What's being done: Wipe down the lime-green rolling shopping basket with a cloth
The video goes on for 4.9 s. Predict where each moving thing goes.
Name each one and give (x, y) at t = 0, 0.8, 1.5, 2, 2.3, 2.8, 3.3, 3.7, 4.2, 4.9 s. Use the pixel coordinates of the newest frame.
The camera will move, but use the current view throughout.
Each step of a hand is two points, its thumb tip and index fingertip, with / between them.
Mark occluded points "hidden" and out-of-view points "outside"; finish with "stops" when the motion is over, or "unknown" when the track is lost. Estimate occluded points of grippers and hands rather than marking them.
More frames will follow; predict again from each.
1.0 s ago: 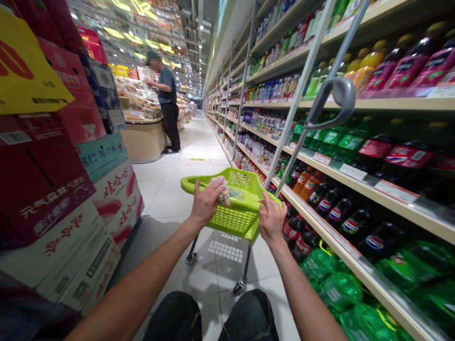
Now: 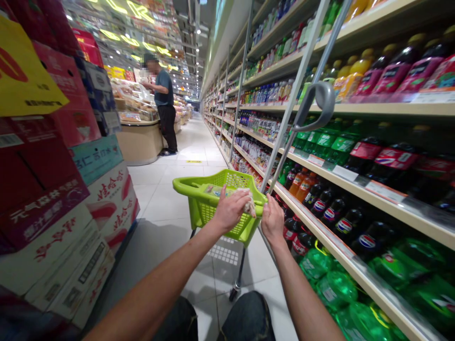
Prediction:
small whitish cloth: (247, 201) (249, 202) (216, 194) (188, 187) (192, 188) (193, 186) (215, 191) (217, 189) (214, 191) (218, 195)
left hand: (239, 204)/(249, 199) (240, 205)/(251, 201) (217, 203)/(225, 197) (189, 195)/(196, 187) (190, 197)/(197, 189) (196, 195)/(203, 188) (214, 198)/(222, 191) (217, 198)/(225, 190) (212, 199)/(221, 192) (207, 203)/(215, 195)

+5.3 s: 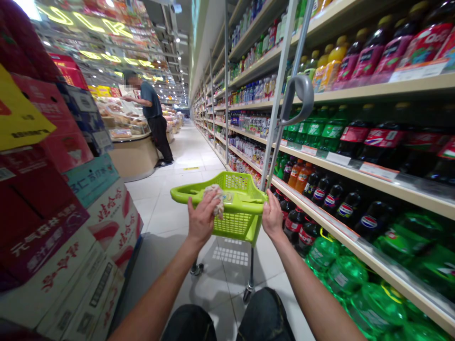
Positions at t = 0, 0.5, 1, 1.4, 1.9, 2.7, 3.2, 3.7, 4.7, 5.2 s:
small whitish cloth: (217, 199) (240, 202) (238, 201) (244, 204) (236, 201) (254, 207) (256, 199) (253, 206) (247, 204) (258, 196)
left hand: (208, 209)/(216, 200) (229, 209)/(239, 202) (229, 209)/(239, 202) (233, 212)/(243, 205) (235, 211)/(237, 193) (224, 210)/(224, 199) (218, 208)/(219, 199) (223, 209)/(222, 198) (220, 208)/(214, 195) (222, 208)/(217, 199)
right hand: (267, 203)/(266, 189) (265, 203)/(265, 189) (261, 204)/(262, 190) (259, 204)/(260, 191) (235, 206)/(234, 191) (264, 212)/(256, 204) (263, 208)/(253, 201) (261, 212)/(251, 205) (251, 216)/(240, 206) (263, 208)/(254, 196)

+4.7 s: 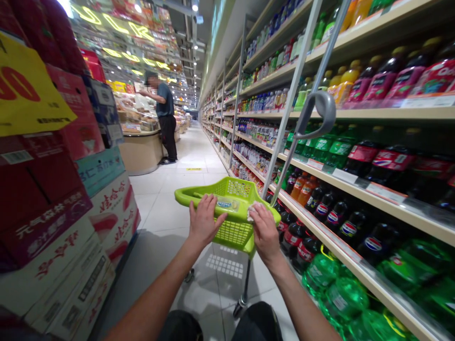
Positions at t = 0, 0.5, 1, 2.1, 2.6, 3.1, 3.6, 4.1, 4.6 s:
lime-green rolling shopping basket: (229, 214) (240, 214) (243, 214) (230, 237) (234, 245) (239, 240) (240, 230) (233, 230) (234, 234)
small whitish cloth: (253, 211) (265, 205) (274, 201) (285, 227) (284, 234) (267, 229) (274, 215) (258, 217) (246, 225)
left hand: (225, 212)/(220, 199) (227, 213)/(222, 203) (239, 222)/(236, 210) (229, 244)/(225, 225) (229, 256)/(233, 236) (223, 251)/(228, 230) (225, 248)/(229, 226) (213, 246)/(217, 223) (206, 252)/(211, 229)
right hand: (256, 224)/(246, 212) (269, 217)/(261, 204) (278, 209)/(272, 200) (292, 233)/(283, 221) (287, 246)/(278, 234) (274, 237)/(266, 230) (270, 222)/(265, 215) (258, 222)/(253, 216) (254, 232)/(248, 226)

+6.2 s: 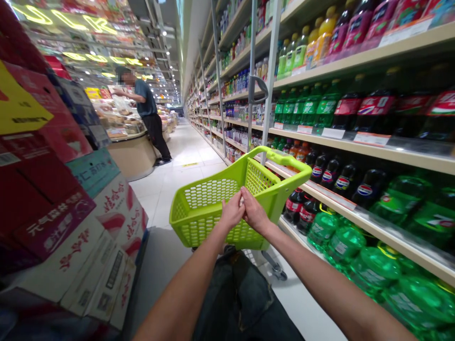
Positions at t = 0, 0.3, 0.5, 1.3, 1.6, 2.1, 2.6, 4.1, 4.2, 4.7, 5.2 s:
small whitish cloth: (242, 196) (235, 203) (192, 214) (179, 219) (211, 211) (198, 213) (192, 214) (220, 209) (222, 209) (241, 196) (271, 186)
left hand: (244, 200)/(245, 190) (228, 208)/(231, 200) (195, 218)/(196, 207) (185, 218)/(185, 208) (205, 216)/(209, 205) (194, 219)/(197, 207) (193, 219)/(193, 207) (218, 210)/(222, 202) (222, 208)/(226, 200) (219, 221)/(220, 205) (221, 220)/(222, 205)
right hand: (244, 209)/(241, 188) (254, 209)/(249, 192) (252, 210)/(248, 194) (253, 209)/(248, 194) (252, 210)/(248, 195) (252, 210)/(248, 195) (252, 210)/(248, 195) (248, 247)/(240, 234) (248, 227)/(242, 214) (244, 204)/(238, 200) (285, 195)/(273, 189)

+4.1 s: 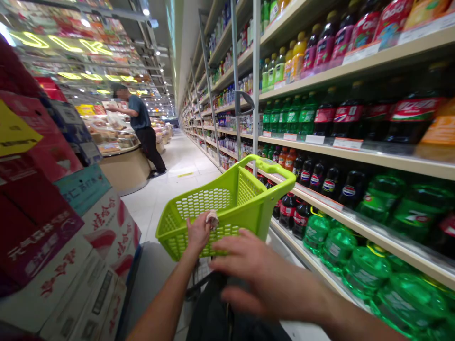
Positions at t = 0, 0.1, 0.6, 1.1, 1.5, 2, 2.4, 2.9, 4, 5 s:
small whitish cloth: (212, 220) (213, 219) (231, 206) (259, 194) (266, 223) (252, 210) (233, 220) (185, 229) (219, 236) (244, 206)
left hand: (210, 221)/(213, 213) (214, 219)/(217, 210) (211, 232)/(212, 216) (213, 231)/(214, 215) (213, 234)/(213, 216) (206, 241)/(206, 220) (194, 244)/(192, 225) (162, 255)/(168, 234) (192, 245)/(198, 224) (222, 234)/(229, 214)
right hand: (233, 256)/(226, 244) (235, 236)/(229, 224) (235, 213)/(229, 210) (273, 201)/(262, 196) (273, 227)/(260, 221) (257, 223)/(247, 216) (239, 234)/(227, 229) (187, 249)/(180, 246) (216, 245)/(211, 242) (249, 225)/(240, 219)

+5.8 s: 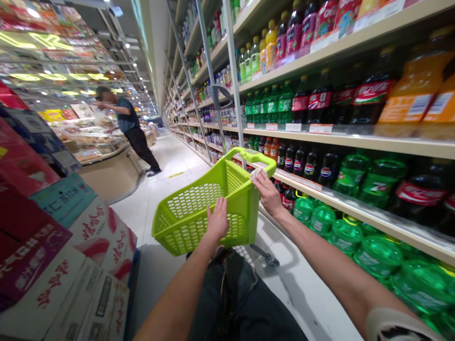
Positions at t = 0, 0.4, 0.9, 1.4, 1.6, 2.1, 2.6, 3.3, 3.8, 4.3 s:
small whitish cloth: (257, 175) (260, 175) (232, 195) (214, 215) (203, 222) (169, 224) (179, 230) (216, 204) (243, 210) (250, 200)
left hand: (222, 221)/(226, 201) (212, 227)/(214, 206) (203, 232)/(205, 212) (187, 239)/(189, 220) (177, 244)/(179, 224) (158, 255)/(161, 234) (161, 252)/(161, 230) (200, 233)/(204, 211) (216, 226)/(221, 205) (218, 225)/(223, 204)
right hand: (260, 194)/(250, 187) (264, 193)/(255, 185) (237, 212)/(227, 205) (213, 228)/(206, 226) (203, 234)/(196, 232) (174, 244)/(167, 243) (181, 248)/(176, 245) (221, 224)/(212, 220) (243, 215)/(235, 214) (259, 204)/(248, 200)

